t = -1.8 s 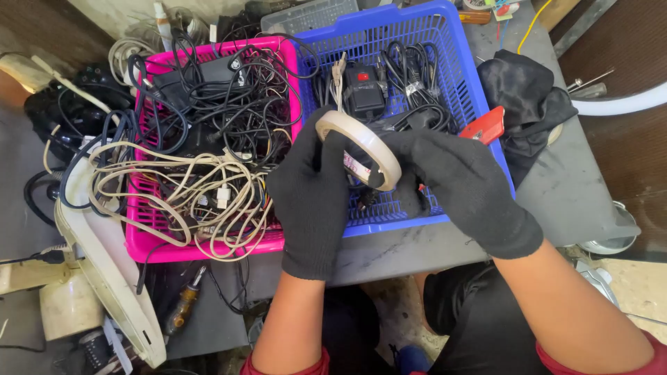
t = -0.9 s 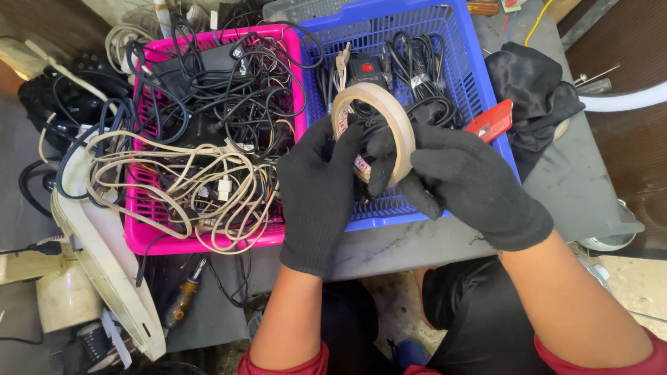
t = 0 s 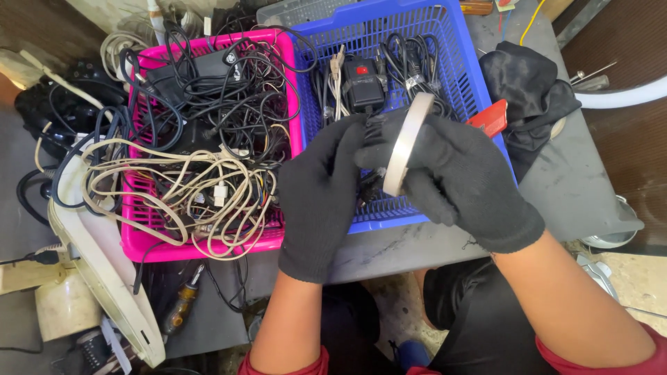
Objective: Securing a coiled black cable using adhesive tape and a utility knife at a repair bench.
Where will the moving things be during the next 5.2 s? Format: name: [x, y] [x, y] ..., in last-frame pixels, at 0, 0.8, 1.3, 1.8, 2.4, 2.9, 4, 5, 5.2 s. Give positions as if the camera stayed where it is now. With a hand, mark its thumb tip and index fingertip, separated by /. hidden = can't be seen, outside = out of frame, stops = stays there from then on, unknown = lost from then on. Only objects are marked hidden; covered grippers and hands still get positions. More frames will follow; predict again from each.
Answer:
roll of clear adhesive tape: [409, 144] [402, 140] [405, 124] [403, 129] [403, 132] [396, 138] [351, 130] stops
left hand: [353, 133]/[363, 120] [369, 167]/[391, 119] [359, 172]/[384, 153] [384, 159]/[383, 126] [370, 156]/[375, 138] [350, 161]/[364, 145] [366, 143]/[380, 129] [366, 144]/[376, 167] [365, 145]/[375, 175]
right hand: [405, 132]/[362, 152] [402, 125]/[421, 180] [405, 132]/[372, 123] [401, 145]/[395, 178] [394, 151]/[394, 181] [403, 154]/[372, 151] [383, 167]/[384, 177] [378, 162]/[380, 178] [379, 165]/[373, 177]

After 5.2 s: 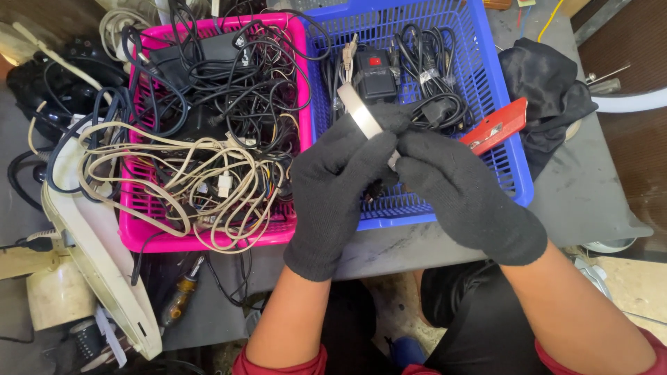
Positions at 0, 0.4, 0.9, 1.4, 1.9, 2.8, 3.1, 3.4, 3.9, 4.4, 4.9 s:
roll of clear adhesive tape: [368, 124] [368, 124] [369, 127] [329, 113] [332, 113] [323, 113] [325, 114] [328, 115] [324, 115] [325, 116] [306, 113]
left hand: [384, 139]/[391, 171] [387, 141]/[389, 178] [397, 149]/[395, 173] [367, 131]/[371, 111] [371, 134]/[370, 111] [366, 132]/[367, 106] [368, 132]/[369, 110] [357, 130]/[369, 119] [351, 129]/[357, 105] [354, 131]/[360, 112] [268, 130]/[290, 104]
right hand: [395, 161]/[386, 173] [398, 158]/[388, 171] [409, 173]/[387, 166] [391, 145]/[393, 133] [396, 139]/[392, 135] [390, 146]/[382, 153] [393, 143]/[388, 141] [395, 134]/[392, 141] [375, 135]/[377, 116] [384, 131]/[384, 142] [420, 120]/[418, 127]

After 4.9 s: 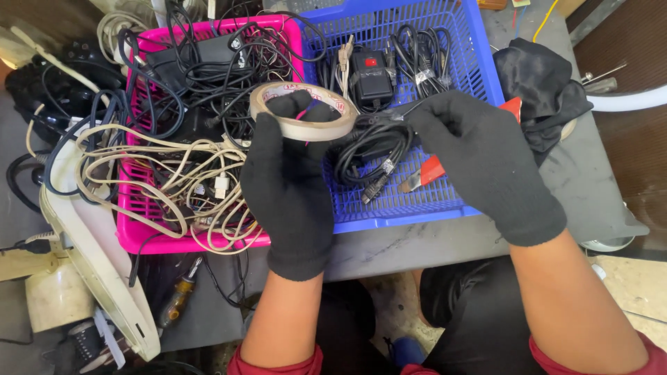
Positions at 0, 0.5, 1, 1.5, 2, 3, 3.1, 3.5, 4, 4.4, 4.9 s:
roll of clear adhesive tape: [303, 111] [276, 131] [271, 118] [369, 106] [369, 98] [335, 108] [339, 103] [391, 65] [457, 92] [454, 99] [455, 90]
left hand: [265, 128]/[287, 102] [203, 146]/[226, 116] [199, 145]/[240, 81] [334, 110]/[367, 97] [350, 128]/[349, 82] [384, 117]/[356, 148] [388, 117]/[357, 145] [429, 103]/[409, 105] [441, 122]/[443, 99] [389, 151]/[383, 111] [431, 110]/[448, 66]
right hand: [416, 118]/[415, 125] [449, 94]/[447, 115] [446, 125]/[455, 141] [594, 84]/[513, 105] [640, 85]/[571, 80] [570, 42]/[553, 55] [585, 43]/[572, 49] outside/[635, 85] outside/[604, 91] [639, 77]/[582, 87] [653, 52]/[584, 69]

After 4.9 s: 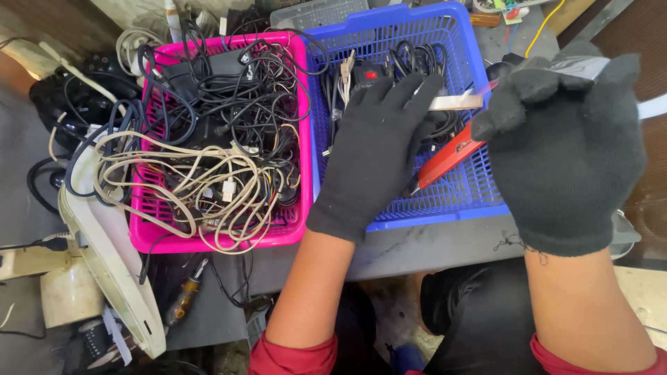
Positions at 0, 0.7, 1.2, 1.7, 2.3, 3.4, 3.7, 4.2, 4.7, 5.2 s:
roll of clear adhesive tape: [446, 103] [369, 125] [444, 151] [458, 176] [428, 185] stops
coiled black cable: [381, 163] [381, 163] [381, 163] [381, 163] [386, 150] [377, 124] [388, 129] [372, 121] [377, 120] [371, 122]
left hand: [425, 121]/[440, 80] [416, 140]/[393, 157] [497, 173]/[453, 199] [480, 191]/[478, 192] [368, 154]/[366, 139] [391, 154]/[374, 89] [397, 150]/[384, 116] [348, 151]/[354, 94] [370, 164]/[364, 96] [357, 171]/[355, 105]
right hand: [622, 69]/[561, 84] [663, 77]/[641, 79] outside/[666, 72] [652, 79]/[596, 86] [647, 78]/[590, 104] [470, 123]/[443, 142] [473, 125]/[429, 134] [447, 132]/[424, 149] [424, 138]/[405, 156] [415, 139]/[404, 156]

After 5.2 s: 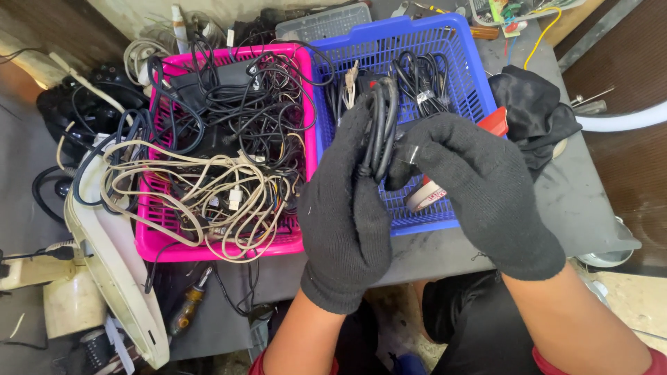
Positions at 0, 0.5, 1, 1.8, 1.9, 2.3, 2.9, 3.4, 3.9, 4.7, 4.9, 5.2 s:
roll of clear adhesive tape: [430, 194] [430, 194] [430, 194] [430, 194] [430, 194] [430, 194] [430, 194] [430, 194] [430, 194] [377, 195] [395, 196] [406, 195]
coiled black cable: [380, 132] [388, 132] [380, 130] [395, 147] [393, 142] [369, 140] [368, 141] [364, 139] [334, 129] [327, 129] [313, 127] [307, 132]
left hand: [361, 178]/[359, 114] [386, 186]/[371, 119] [401, 178]/[380, 105] [394, 183]/[380, 112] [385, 171]/[376, 109] [350, 159]/[355, 130] [383, 152]/[360, 134] [351, 141]/[346, 129] [316, 133]/[309, 129] [307, 135]/[300, 127] [292, 129]/[287, 126] [275, 130]/[274, 125]
right hand: [417, 147]/[407, 164] [416, 150]/[412, 154] [419, 147]/[407, 140] [425, 143]/[408, 110] [428, 136]/[398, 105] [418, 136]/[405, 121] [400, 132]/[394, 154] [409, 129]/[385, 120] [393, 176]/[385, 142] [374, 184]/[393, 181] [383, 204]/[397, 203] [424, 207]/[424, 205]

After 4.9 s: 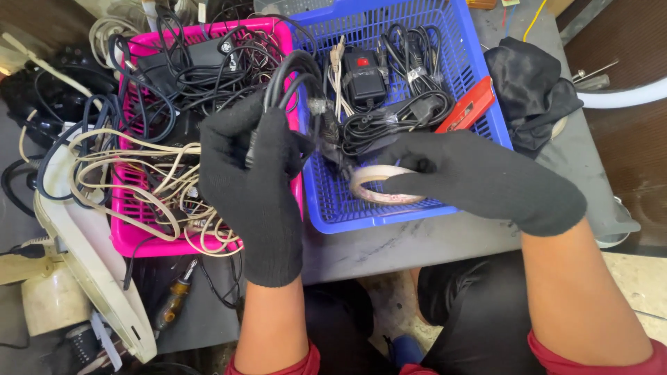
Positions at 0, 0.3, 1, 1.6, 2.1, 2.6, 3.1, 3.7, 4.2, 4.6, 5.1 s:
roll of clear adhesive tape: [388, 184] [400, 182] [418, 181] [413, 185] [413, 184] [413, 185] [406, 187] stops
coiled black cable: [296, 109] [290, 115] [293, 118] [295, 125] [304, 126] [301, 125] [311, 122] [330, 121] [328, 128] [324, 125] [324, 123]
red utility knife: [462, 115] [462, 115] [462, 115] [462, 115] [462, 115] [462, 115] [462, 115] [440, 143] [476, 116] [441, 151] [446, 170]
left hand: [273, 112]/[267, 109] [255, 114]/[254, 109] [259, 113]/[266, 125] [275, 108]/[264, 113] [259, 114]/[286, 115] [260, 106]/[266, 91] [262, 105]/[271, 88] [286, 108]/[297, 93] [290, 109]/[303, 99] [280, 109]/[291, 92] [280, 109]/[291, 90]
right hand: [376, 191]/[392, 190] [420, 193]/[421, 190] [422, 200]/[476, 196] [415, 198]/[458, 200] [415, 196]/[462, 198] [417, 200]/[459, 201] [454, 170]/[422, 164] [475, 128]/[456, 136] [505, 122]/[504, 120] [441, 165]/[436, 142] [433, 195]/[445, 159]

